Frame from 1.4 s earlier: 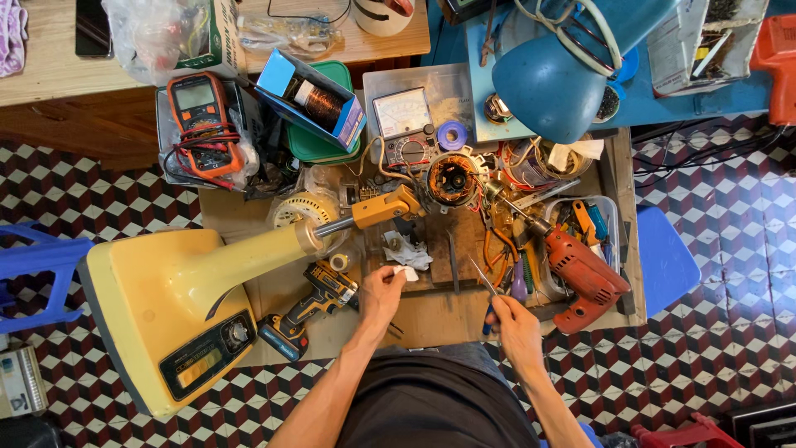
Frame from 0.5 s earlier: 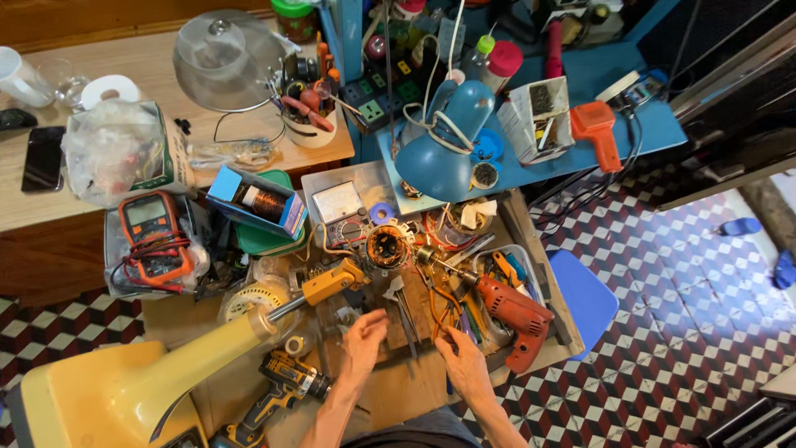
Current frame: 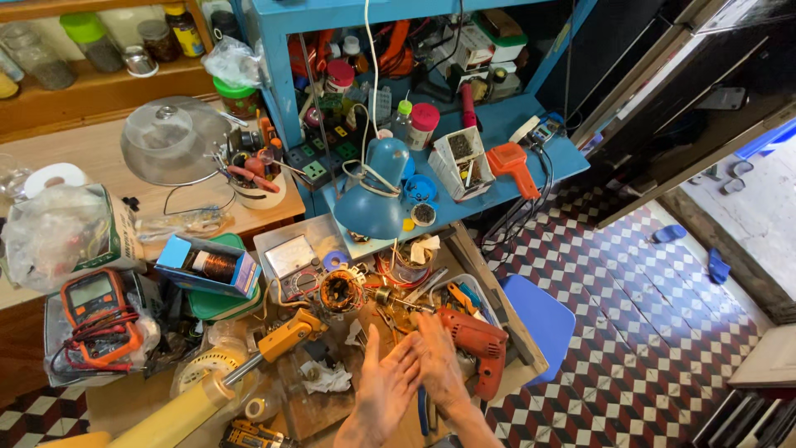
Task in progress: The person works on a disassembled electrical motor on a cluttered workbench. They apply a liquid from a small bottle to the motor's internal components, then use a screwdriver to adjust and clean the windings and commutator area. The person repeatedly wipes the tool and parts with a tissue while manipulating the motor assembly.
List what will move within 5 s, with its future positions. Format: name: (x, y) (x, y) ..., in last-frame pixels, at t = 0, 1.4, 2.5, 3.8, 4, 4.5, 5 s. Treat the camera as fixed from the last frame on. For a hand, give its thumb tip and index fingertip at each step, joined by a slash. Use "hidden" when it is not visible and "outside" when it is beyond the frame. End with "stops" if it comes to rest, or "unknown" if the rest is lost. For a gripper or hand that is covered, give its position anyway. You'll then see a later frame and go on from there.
motor stator with copper windings: (338, 291) (338, 291) (352, 300) (346, 296) (345, 296) (367, 297) (375, 292)
left hand: (372, 331)/(418, 331) (336, 353)/(296, 333) (365, 319)/(323, 273) (361, 324)/(323, 277) (359, 323)/(318, 277) (351, 347)/(298, 306) (347, 364)/(294, 321)
right hand: (419, 339)/(416, 319) (375, 251)/(372, 234) (393, 298)/(379, 299) (386, 292)/(374, 294) (388, 294)/(372, 295) (397, 296)/(385, 295) (405, 306)/(390, 300)

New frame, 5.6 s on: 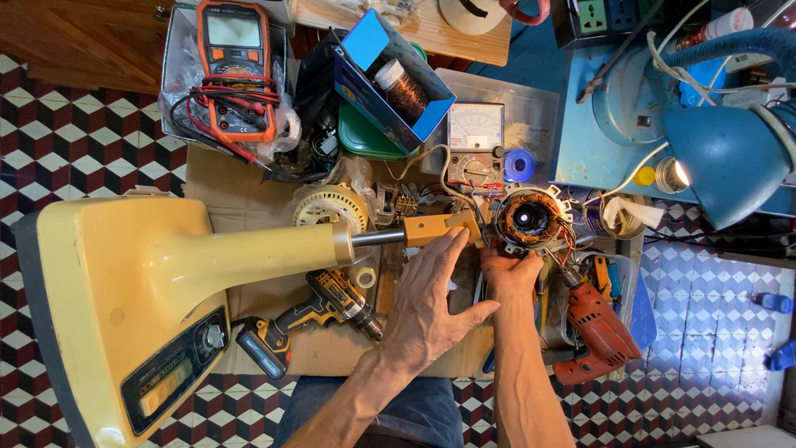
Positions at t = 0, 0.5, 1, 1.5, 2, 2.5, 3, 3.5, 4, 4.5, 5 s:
motor stator with copper windings: (530, 219) (526, 218) (528, 218) (528, 218) (528, 218) (528, 218) (519, 206) (521, 203) (514, 214) (529, 222) (533, 231)
small black capacitor: hidden hidden (527, 287) (513, 303) (408, 301) (417, 304) (427, 307) stops
red electric drill: (601, 326) (601, 326) (601, 326) (601, 326) (601, 326) (601, 326) (586, 317) (588, 326) (580, 322) stops
left hand: (497, 311)/(461, 231) (453, 277)/(427, 221) (327, 323)/(323, 297) (373, 339)/(370, 314) (373, 354)/(365, 325) (506, 270)/(479, 213) (514, 227)/(498, 161) (516, 219)/(494, 164) (509, 196)/(494, 173) (529, 218)/(499, 155) (493, 258)/(489, 185)
right hand: (532, 242)/(514, 225) (542, 231)/(526, 220) (543, 271)/(533, 269) (493, 298)/(518, 291) (406, 313)/(411, 280) (540, 302)/(557, 282) (596, 298)/(605, 287) (615, 335)/(621, 326) (602, 351)/(613, 347) (601, 348)/(605, 341) (602, 346)/(604, 339)

